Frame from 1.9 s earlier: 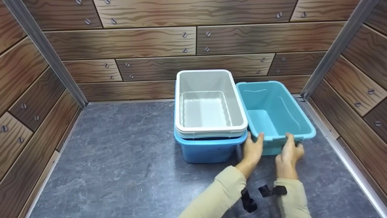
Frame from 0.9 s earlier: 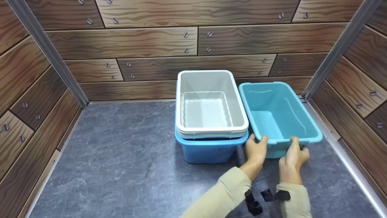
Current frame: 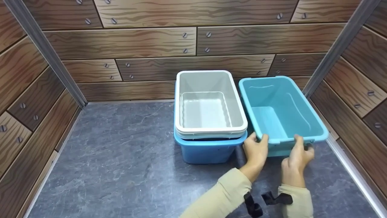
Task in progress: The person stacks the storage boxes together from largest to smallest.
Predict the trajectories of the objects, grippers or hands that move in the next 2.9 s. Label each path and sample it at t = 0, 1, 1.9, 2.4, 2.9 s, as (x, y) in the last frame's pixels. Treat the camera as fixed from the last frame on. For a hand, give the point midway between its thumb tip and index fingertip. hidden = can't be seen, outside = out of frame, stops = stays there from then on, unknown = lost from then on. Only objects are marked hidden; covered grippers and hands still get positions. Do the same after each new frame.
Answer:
teal plastic storage box: (281, 114) (283, 110) (284, 106) stops
left hand: (269, 141) (270, 138) (269, 134) (266, 133) (265, 130)
right hand: (301, 137) (312, 135) (318, 128) (319, 127) (320, 125)

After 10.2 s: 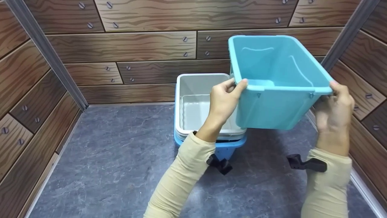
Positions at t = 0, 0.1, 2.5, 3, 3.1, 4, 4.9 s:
teal plastic storage box: (276, 81) (275, 80) (255, 80) (250, 81) (250, 81) (245, 78) (239, 79)
left hand: (249, 84) (248, 84) (222, 77) (218, 76) (218, 75) (212, 75) (207, 75)

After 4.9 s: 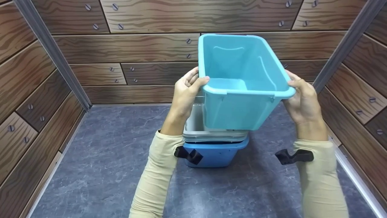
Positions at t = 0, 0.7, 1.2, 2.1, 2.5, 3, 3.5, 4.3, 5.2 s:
teal plastic storage box: (241, 81) (235, 82) (232, 82) (225, 83) (223, 84) (221, 84) (219, 86) (218, 87) (216, 90)
left hand: (209, 77) (203, 78) (200, 79) (194, 80) (192, 81) (190, 82) (188, 84) (188, 85) (187, 90)
right hand: (285, 79) (279, 80) (276, 80) (269, 81) (267, 81) (264, 82) (261, 84) (260, 87) (258, 92)

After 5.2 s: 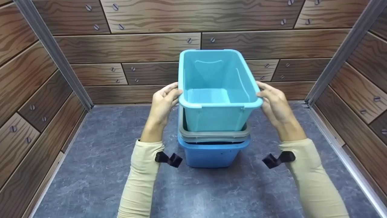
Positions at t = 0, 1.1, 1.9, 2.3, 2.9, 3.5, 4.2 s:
teal plastic storage box: (217, 90) (216, 94) (215, 95) (215, 97) (215, 98) stops
left hand: (187, 91) (187, 99) (187, 101) (187, 103) (187, 105) (187, 107) (187, 109)
right hand: (259, 92) (256, 99) (254, 102) (253, 104) (253, 107) (252, 107) (252, 110)

